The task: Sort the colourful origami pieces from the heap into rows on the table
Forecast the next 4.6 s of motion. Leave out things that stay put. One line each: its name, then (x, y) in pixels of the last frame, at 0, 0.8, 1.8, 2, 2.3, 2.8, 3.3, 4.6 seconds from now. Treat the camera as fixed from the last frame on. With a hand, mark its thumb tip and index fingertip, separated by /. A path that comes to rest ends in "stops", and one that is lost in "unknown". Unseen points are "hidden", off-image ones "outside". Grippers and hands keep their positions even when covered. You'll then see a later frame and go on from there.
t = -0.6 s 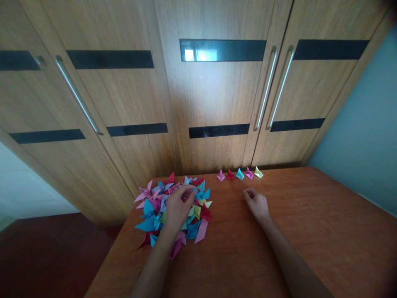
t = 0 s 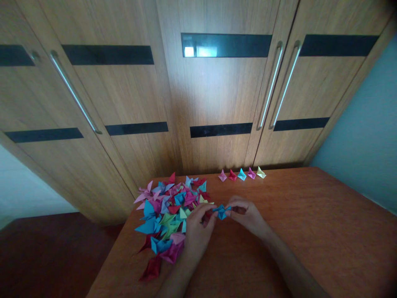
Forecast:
blue origami piece: (221, 213) (282, 177) (271, 172) stops
left hand: (215, 213)/(217, 208) (238, 241)/(246, 237) (239, 238)/(246, 242) (238, 238)/(245, 241) (239, 238)/(245, 241) (237, 239)/(245, 236) (186, 205)/(187, 196) (164, 207)/(162, 206)
right hand: (227, 213)/(225, 211) (284, 182)/(286, 184) (271, 176)/(275, 177) (271, 176)/(275, 177) (271, 176)/(276, 177) (264, 189)/(264, 189) (250, 196)/(248, 196) (248, 196)/(246, 197)

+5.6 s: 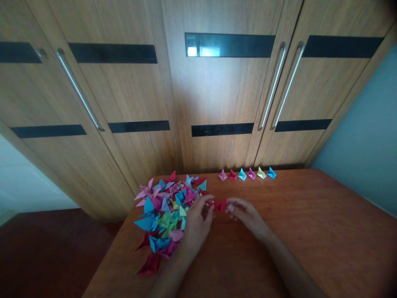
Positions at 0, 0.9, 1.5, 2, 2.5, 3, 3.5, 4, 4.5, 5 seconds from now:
red origami piece: (220, 206) (253, 185) (283, 175) stops
red origami piece: (207, 214) (207, 214) (207, 214) (207, 214) (207, 214) (207, 214) (210, 213) (212, 212) (216, 211) (218, 217)
left hand: (212, 207)/(215, 199) (231, 225)/(233, 225) (237, 236)/(243, 242) (237, 234)/(243, 240) (238, 235)/(243, 240) (237, 233)/(242, 241) (215, 220)/(222, 216) (212, 222)/(213, 207) (218, 219)/(216, 195) (214, 226)/(218, 202)
right hand: (230, 207)/(225, 205) (261, 192)/(261, 193) (284, 179)/(289, 180) (283, 177)/(287, 178) (283, 177)/(288, 177) (286, 186)/(286, 185) (245, 201)/(243, 202) (246, 200)/(244, 202) (239, 200)/(237, 201) (225, 215)/(223, 211)

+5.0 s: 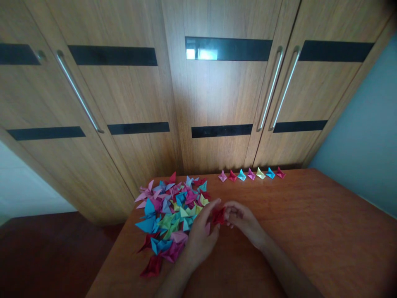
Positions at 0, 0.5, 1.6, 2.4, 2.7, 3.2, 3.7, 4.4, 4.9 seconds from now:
red origami piece: (219, 217) (220, 213) (299, 177) (289, 172) stops
left hand: (215, 227)/(219, 203) (214, 215)/(214, 212) (244, 244)/(250, 249) (245, 247)/(249, 252) (243, 246)/(247, 252) (243, 244)/(249, 251) (208, 229)/(216, 221) (184, 229)/(189, 225) (183, 222)/(186, 216)
right hand: (226, 215)/(224, 211) (227, 214)/(226, 214) (303, 181)/(305, 184) (292, 178)/(295, 178) (295, 178)/(299, 178) (270, 190)/(269, 190) (242, 200)/(241, 201) stops

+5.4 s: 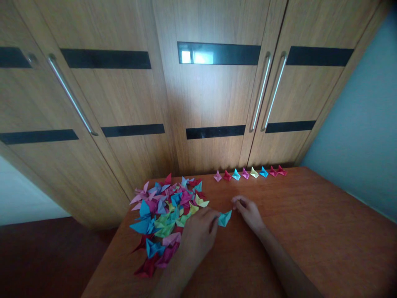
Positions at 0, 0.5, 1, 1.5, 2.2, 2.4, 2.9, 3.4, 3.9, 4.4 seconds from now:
light turquoise origami piece: (225, 219) (224, 218) (233, 209) (297, 175) (288, 169) stops
left hand: (215, 220)/(221, 221) (218, 219)/(221, 210) (223, 221)/(226, 218) (234, 240)/(242, 241) (235, 246)/(241, 246) (234, 245)/(241, 245) (235, 245)/(242, 245) (238, 241)/(243, 244) stops
right hand: (235, 200)/(232, 203) (229, 218)/(227, 215) (242, 211)/(242, 211) (298, 182)/(302, 183) (290, 175)/(294, 176) stops

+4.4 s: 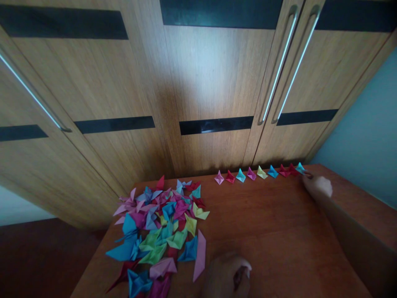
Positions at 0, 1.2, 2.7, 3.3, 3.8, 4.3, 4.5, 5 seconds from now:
light green origami piece: (177, 240) hidden (225, 242) (224, 244) (301, 179) (305, 176) stops
left hand: (249, 273)/(254, 276) (201, 253)/(205, 229) (217, 241)/(222, 240) (215, 240)/(218, 239) (239, 265)/(243, 279) (243, 272)/(243, 290) stops
right hand: (304, 176)/(306, 175) (255, 199)/(250, 197) (229, 238)/(226, 241) (231, 237)/(228, 239) (302, 187)/(302, 188) (306, 182)/(311, 182) (305, 181)/(311, 181) (304, 180)/(309, 179)

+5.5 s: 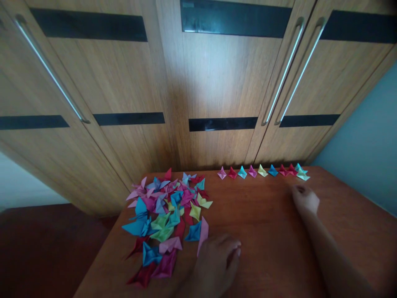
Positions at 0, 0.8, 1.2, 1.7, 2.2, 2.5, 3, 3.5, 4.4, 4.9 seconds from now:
blue origami piece: (194, 233) (194, 233) (221, 215) (243, 207) (281, 182) (298, 182) (294, 175) stops
left hand: (237, 249)/(244, 250) (186, 236)/(191, 237) (212, 219)/(219, 215) (239, 207)/(238, 203) (244, 214)/(246, 215) (249, 218)/(253, 223) (250, 220)/(253, 226) (249, 222)/(254, 228) (241, 221)/(249, 219) (202, 219)/(198, 217)
right hand: (293, 187)/(294, 187) (246, 200)/(244, 200) (237, 216)/(231, 207) (251, 207)/(246, 205) (288, 188)/(287, 189) (301, 187)/(304, 189) (294, 181)/(299, 182) (294, 180)/(299, 182) (282, 190)/(282, 189) (281, 190)/(280, 188)

